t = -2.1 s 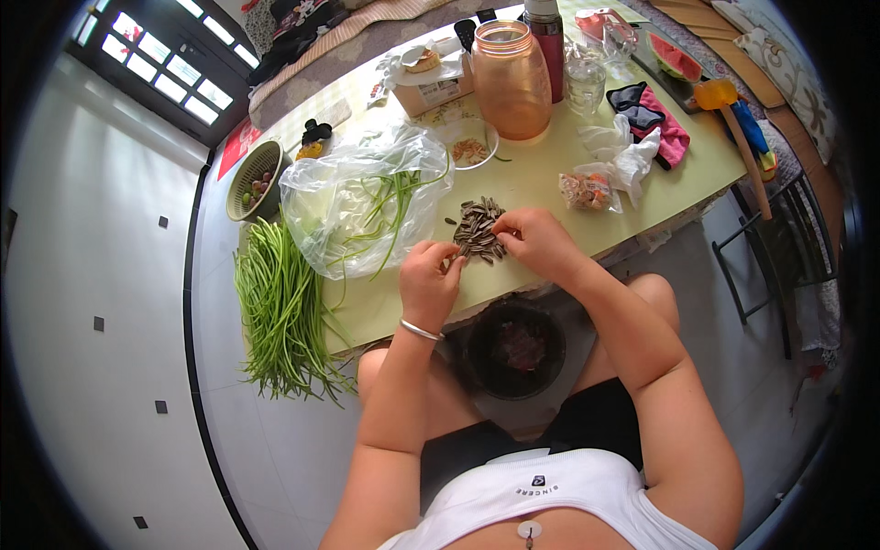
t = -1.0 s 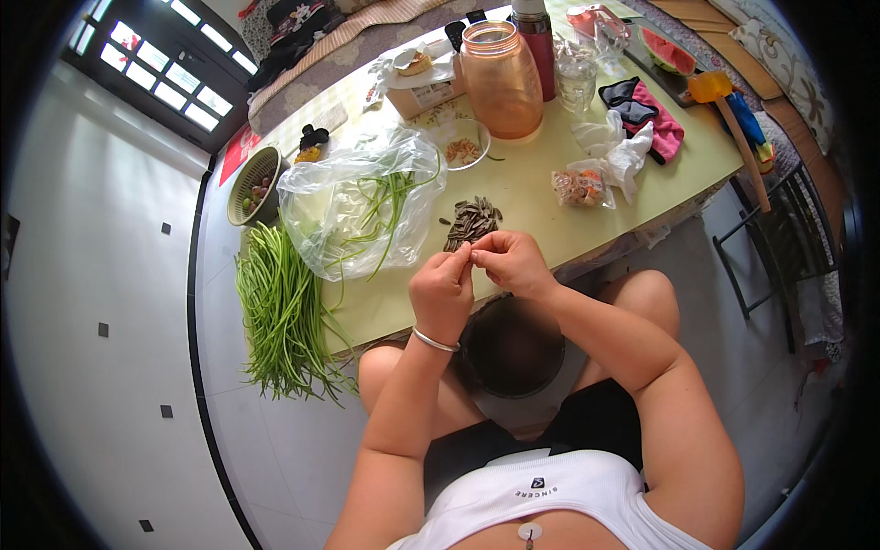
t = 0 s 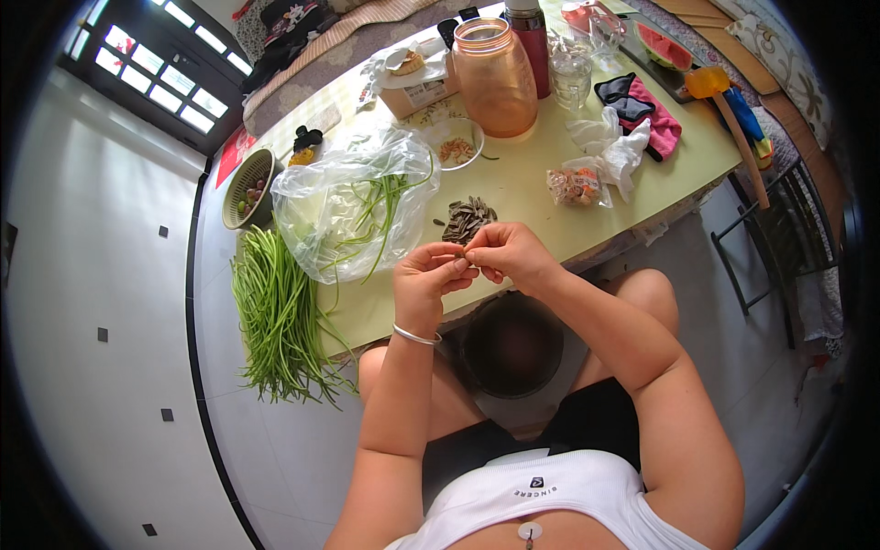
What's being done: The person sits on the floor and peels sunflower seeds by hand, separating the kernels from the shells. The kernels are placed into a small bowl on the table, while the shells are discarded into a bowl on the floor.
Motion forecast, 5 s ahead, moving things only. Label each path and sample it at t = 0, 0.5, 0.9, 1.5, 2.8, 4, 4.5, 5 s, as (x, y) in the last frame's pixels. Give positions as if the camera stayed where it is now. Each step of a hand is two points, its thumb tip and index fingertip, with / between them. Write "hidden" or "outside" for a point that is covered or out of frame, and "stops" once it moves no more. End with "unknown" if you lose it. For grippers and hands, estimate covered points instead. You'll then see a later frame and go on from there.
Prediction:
left hand: (462, 259)/(460, 247) (457, 261)/(455, 256) (426, 255)/(423, 250) (458, 261)/(456, 250) (465, 254)/(463, 247) (467, 259)/(463, 241) (465, 257)/(463, 248) (464, 267)/(461, 261)
right hand: (469, 254)/(471, 258) (475, 246)/(470, 250) (464, 309)/(474, 317) (472, 255)/(463, 256) (470, 242)/(470, 245) (473, 250)/(473, 254) (471, 252)/(471, 256) (477, 259)/(467, 256)

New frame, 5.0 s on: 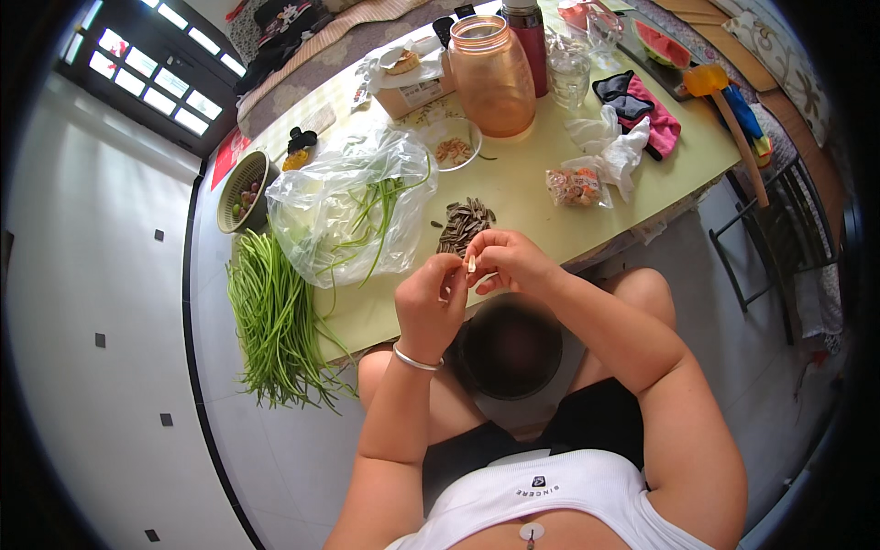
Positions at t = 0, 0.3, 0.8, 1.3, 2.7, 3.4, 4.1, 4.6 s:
handful of empty sunflower seed shells: hidden hidden hidden hidden hidden (499, 243) (524, 221) (527, 213)
left hand: (463, 270)/(460, 265) (472, 285)/(470, 281) (431, 138)/(429, 135) (478, 231)/(476, 220) (484, 238)/(480, 225) (480, 230)/(477, 226) (454, 177)/(456, 169) (490, 217)/(493, 207)
right hand: (476, 262)/(466, 258) (486, 282)/(468, 282) (493, 355)/(495, 352) (504, 229)/(503, 238) (490, 228)/(489, 231) (493, 224)/(482, 231) (511, 199)/(503, 208) (517, 191)/(510, 197)

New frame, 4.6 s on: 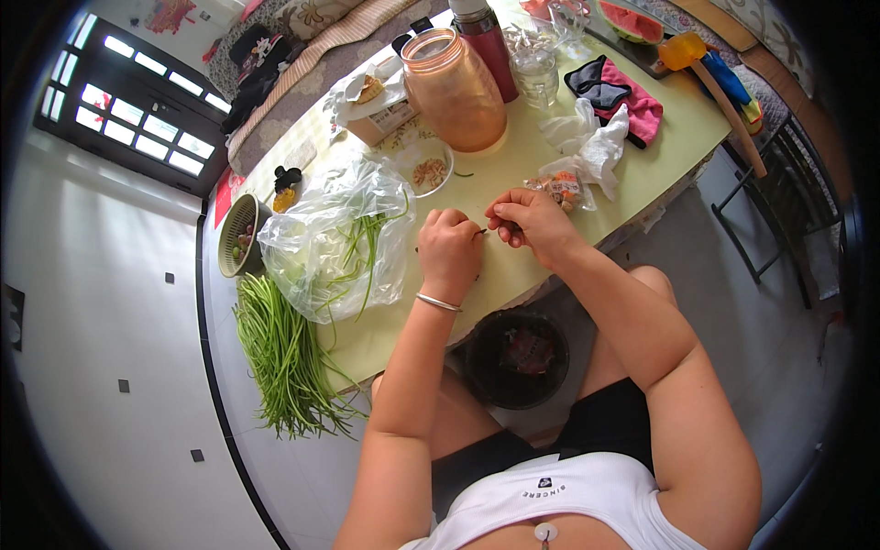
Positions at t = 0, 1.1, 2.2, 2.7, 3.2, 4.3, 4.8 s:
handful of empty sunflower seed shells: (509, 227) (494, 235) (494, 250) (508, 237) (505, 243) hidden (498, 245)
left hand: (474, 235)/(476, 225) (472, 247)/(469, 235) (472, 242)/(473, 237) (444, 214)/(446, 209) (463, 229)/(466, 226) (475, 244)/(471, 229) (466, 239)/(464, 224)
right hand: (496, 206)/(489, 214) (472, 241)/(478, 244) (483, 235)/(470, 237) (494, 222)/(481, 223) (491, 228)/(482, 228) (481, 235)/(483, 237) (488, 228)/(479, 231)

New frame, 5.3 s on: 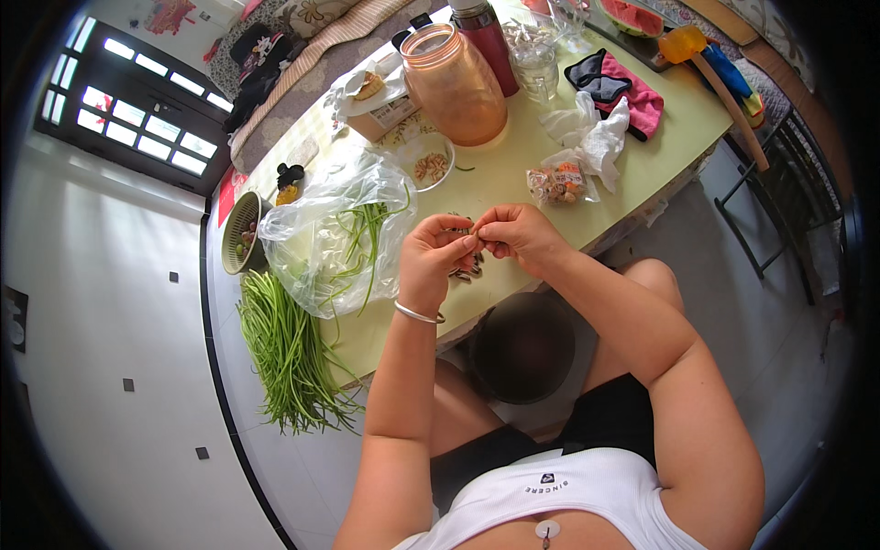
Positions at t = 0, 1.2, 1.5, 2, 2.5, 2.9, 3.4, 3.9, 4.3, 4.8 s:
left hand: (472, 236)/(468, 223) (472, 230)/(474, 226) (480, 223)/(481, 216) (480, 234)/(479, 221) (471, 235)/(474, 223) (468, 237)/(471, 224) (474, 233)/(474, 223) (468, 229)/(465, 221) (469, 232)/(468, 230) (405, 185)/(404, 175)
right hand: (481, 228)/(478, 231) (494, 207)/(490, 208) (489, 218)/(487, 221) (482, 227)/(481, 230) (476, 229)/(476, 232) (473, 230)/(474, 233) (480, 228)/(478, 229) (487, 222)/(481, 221) (491, 219)/(478, 228) (493, 208)/(484, 219)

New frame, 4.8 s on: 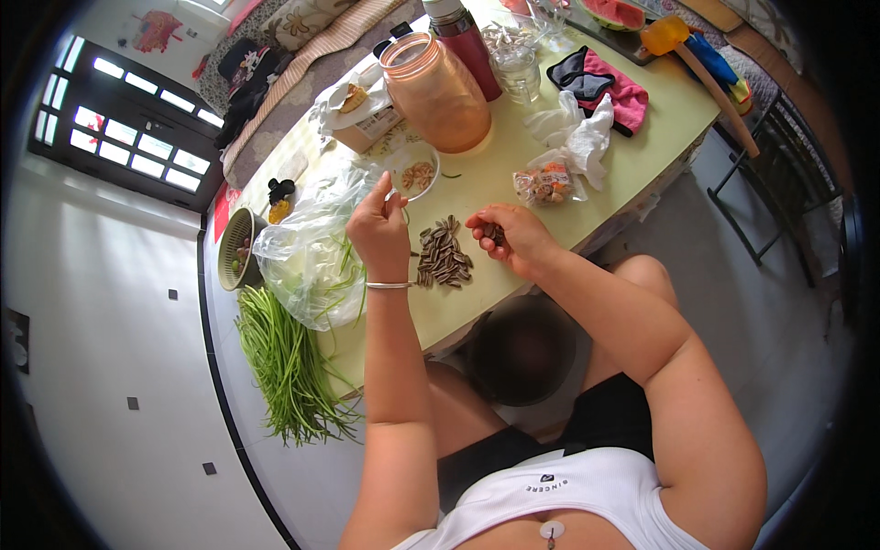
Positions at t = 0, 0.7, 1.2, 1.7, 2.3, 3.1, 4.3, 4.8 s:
left hand: (395, 195)/(393, 184) (451, 219)/(453, 212) (464, 233)/(464, 223) (463, 238)/(464, 223) (453, 230)/(449, 224) (391, 200)/(386, 191) (351, 228)/(363, 206) (380, 227)/(395, 205)
right hand: (483, 213)/(474, 225) (479, 221)/(473, 229) (470, 226)/(470, 232) (469, 232)/(470, 234) (478, 224)/(470, 226) (483, 218)/(471, 226) stops

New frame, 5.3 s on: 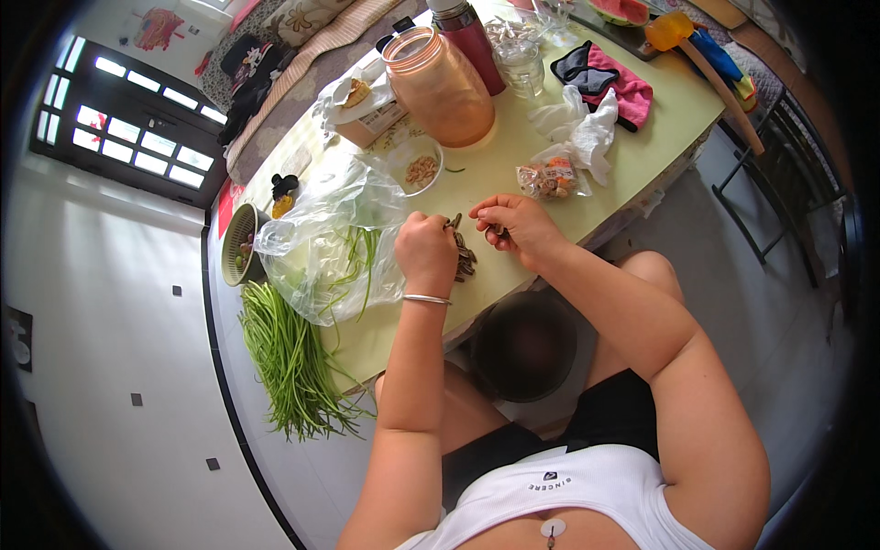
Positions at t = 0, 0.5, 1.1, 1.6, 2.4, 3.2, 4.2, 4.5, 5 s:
striped sunflower seed: (455, 221) (466, 220) (472, 223) (467, 226) (472, 229) (471, 234) hidden hidden hidden
left hand: (448, 228)/(443, 226) (467, 226)/(465, 220) (468, 235)/(470, 221) (464, 236)/(462, 223) (466, 234)/(466, 229) (467, 238)/(469, 230) (437, 201)/(435, 198) (400, 164)/(398, 162) (449, 205)/(451, 197)
right hand: (482, 212)/(475, 215) (473, 220)/(473, 224) (474, 229)/(476, 231) (475, 227)/(475, 227) (474, 227)/(474, 230) (474, 234)/(476, 236) (483, 209)/(475, 219) (483, 203)/(476, 210) (481, 200)/(470, 216)

